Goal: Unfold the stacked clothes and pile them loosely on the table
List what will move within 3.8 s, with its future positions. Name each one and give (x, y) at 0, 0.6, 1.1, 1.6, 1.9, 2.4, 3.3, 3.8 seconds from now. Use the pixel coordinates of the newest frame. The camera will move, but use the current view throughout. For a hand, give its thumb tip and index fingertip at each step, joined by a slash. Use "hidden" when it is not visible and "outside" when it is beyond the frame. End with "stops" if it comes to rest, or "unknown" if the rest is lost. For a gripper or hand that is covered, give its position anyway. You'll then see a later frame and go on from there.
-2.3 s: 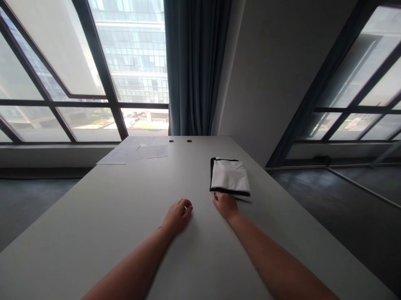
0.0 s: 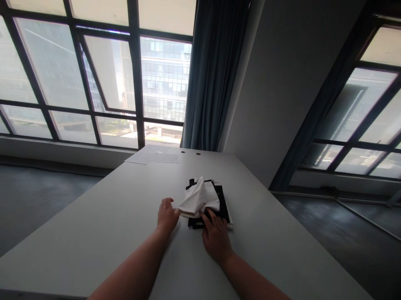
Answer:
white garment: (198, 198) (200, 198) (188, 202) (181, 202) (177, 202) (178, 202) (156, 213) (155, 214)
left hand: (174, 208)/(174, 200) (183, 208)/(184, 202) (192, 217)/(196, 207) (172, 205)/(170, 199) (159, 197)/(151, 188) (179, 209)/(182, 204) (142, 198)/(143, 205) (145, 220)/(151, 213)
right hand: (209, 228)/(201, 212) (209, 230)/(202, 211) (209, 230)/(202, 211) (203, 236)/(193, 222) (203, 235)/(194, 221) (196, 246)/(189, 246) (200, 244)/(192, 243) (200, 243)/(190, 227)

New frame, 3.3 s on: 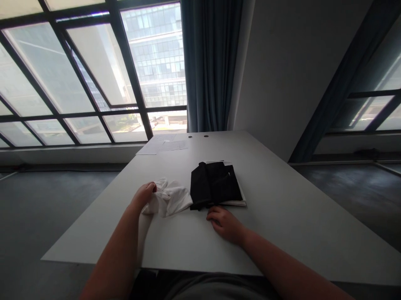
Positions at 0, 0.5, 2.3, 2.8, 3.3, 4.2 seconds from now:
white garment: (168, 198) (166, 199) (144, 157) (149, 162) (166, 151) (166, 151)
plain black garment: (207, 183) (207, 183) (207, 183) (207, 183) (209, 178) (193, 183)
left hand: (154, 186)/(157, 192) (161, 204)/(165, 198) (150, 146)/(141, 143) (160, 169)/(157, 164) (209, 199)/(211, 183) (196, 189)/(198, 183)
right hand: (214, 222)/(206, 222) (214, 221)/(202, 208) (213, 224)/(204, 219) (214, 223)/(204, 212) (214, 213)/(213, 194) (213, 219)/(206, 199)

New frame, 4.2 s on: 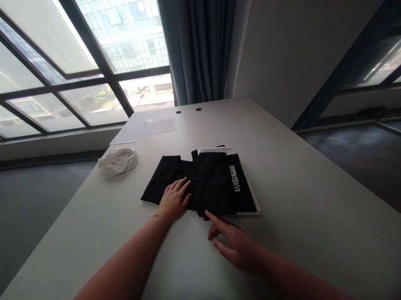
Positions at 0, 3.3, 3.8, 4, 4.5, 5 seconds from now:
plain black garment: (185, 183) (118, 155) (123, 155) (126, 155) (131, 155) (125, 157)
left hand: (190, 194)/(192, 183) (137, 160)/(128, 158) unknown
right hand: (216, 245)/(204, 212) (217, 247)/(203, 236) (217, 248)/(202, 237) (217, 248)/(203, 238) (219, 252)/(205, 244) (219, 246)/(205, 241)

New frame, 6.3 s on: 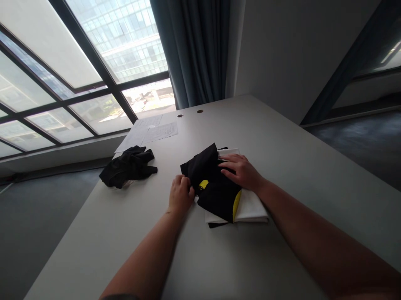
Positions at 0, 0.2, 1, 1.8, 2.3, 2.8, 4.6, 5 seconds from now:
black shirt with white and yellow print: (212, 183) (211, 184) (216, 197) (213, 195) (203, 167) (116, 157) (125, 165) (125, 165)
white garment: (249, 207) (249, 207) (249, 207) (249, 207) (249, 207) (249, 207) (217, 180) (232, 189)
left hand: (191, 187)/(191, 185) (203, 199)/(208, 186) (196, 189)/(192, 201) (206, 197)/(202, 181) (157, 172)/(157, 155) (137, 155)/(130, 149) (202, 187)/(206, 185) (178, 169)/(185, 172)
right hand: (221, 170)/(219, 169) (218, 179)/(216, 168) (224, 194)/(225, 196) (219, 173)/(218, 173) (238, 150)/(237, 153) (220, 178)/(216, 175) (217, 171)/(218, 166) (249, 173)/(242, 174)

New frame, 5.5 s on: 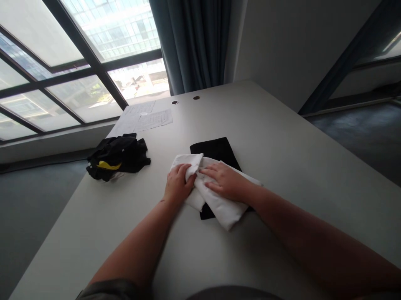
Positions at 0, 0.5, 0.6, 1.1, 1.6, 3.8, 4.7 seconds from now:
white garment: (214, 192) (202, 183) (201, 185) (204, 191) (208, 184) hidden (108, 150)
black shirt with pink print: (216, 153) (216, 153) (216, 153) (216, 153) (216, 153) (216, 153) (219, 176)
left hand: (191, 176)/(191, 169) (135, 164)/(132, 163) (142, 165)/(139, 162) (182, 185)/(189, 180) (185, 176)/(185, 172) unknown
right hand: (206, 180)/(201, 170) (220, 190)/(235, 193) (214, 188)/(222, 191) (205, 179)/(207, 182) (225, 160)/(227, 167) (202, 186)/(196, 181) (229, 172)/(234, 162)

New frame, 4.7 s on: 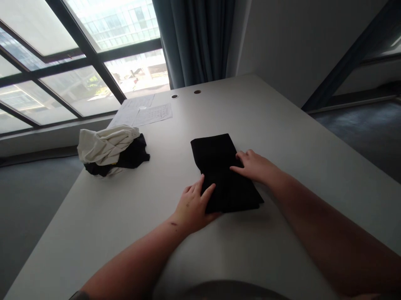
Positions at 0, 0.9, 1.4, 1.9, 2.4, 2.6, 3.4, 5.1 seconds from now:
black shirt with pink print: (222, 173) (202, 167) (212, 171) (207, 170) (202, 173) (204, 174) (212, 175) (73, 111)
left hand: (217, 213)/(214, 185) (159, 171)/(157, 159) (176, 170)/(174, 175) (157, 164)/(156, 159) (204, 170)/(204, 167) (202, 172)/(200, 173) (202, 189)/(200, 165) (52, 65)/outside
right hand: (231, 169)/(236, 159) (198, 193)/(195, 181) (223, 173)/(222, 177) (223, 168)/(222, 161) (220, 160)/(219, 165) (228, 157)/(225, 160) (221, 195)/(220, 197) (219, 168)/(217, 168)

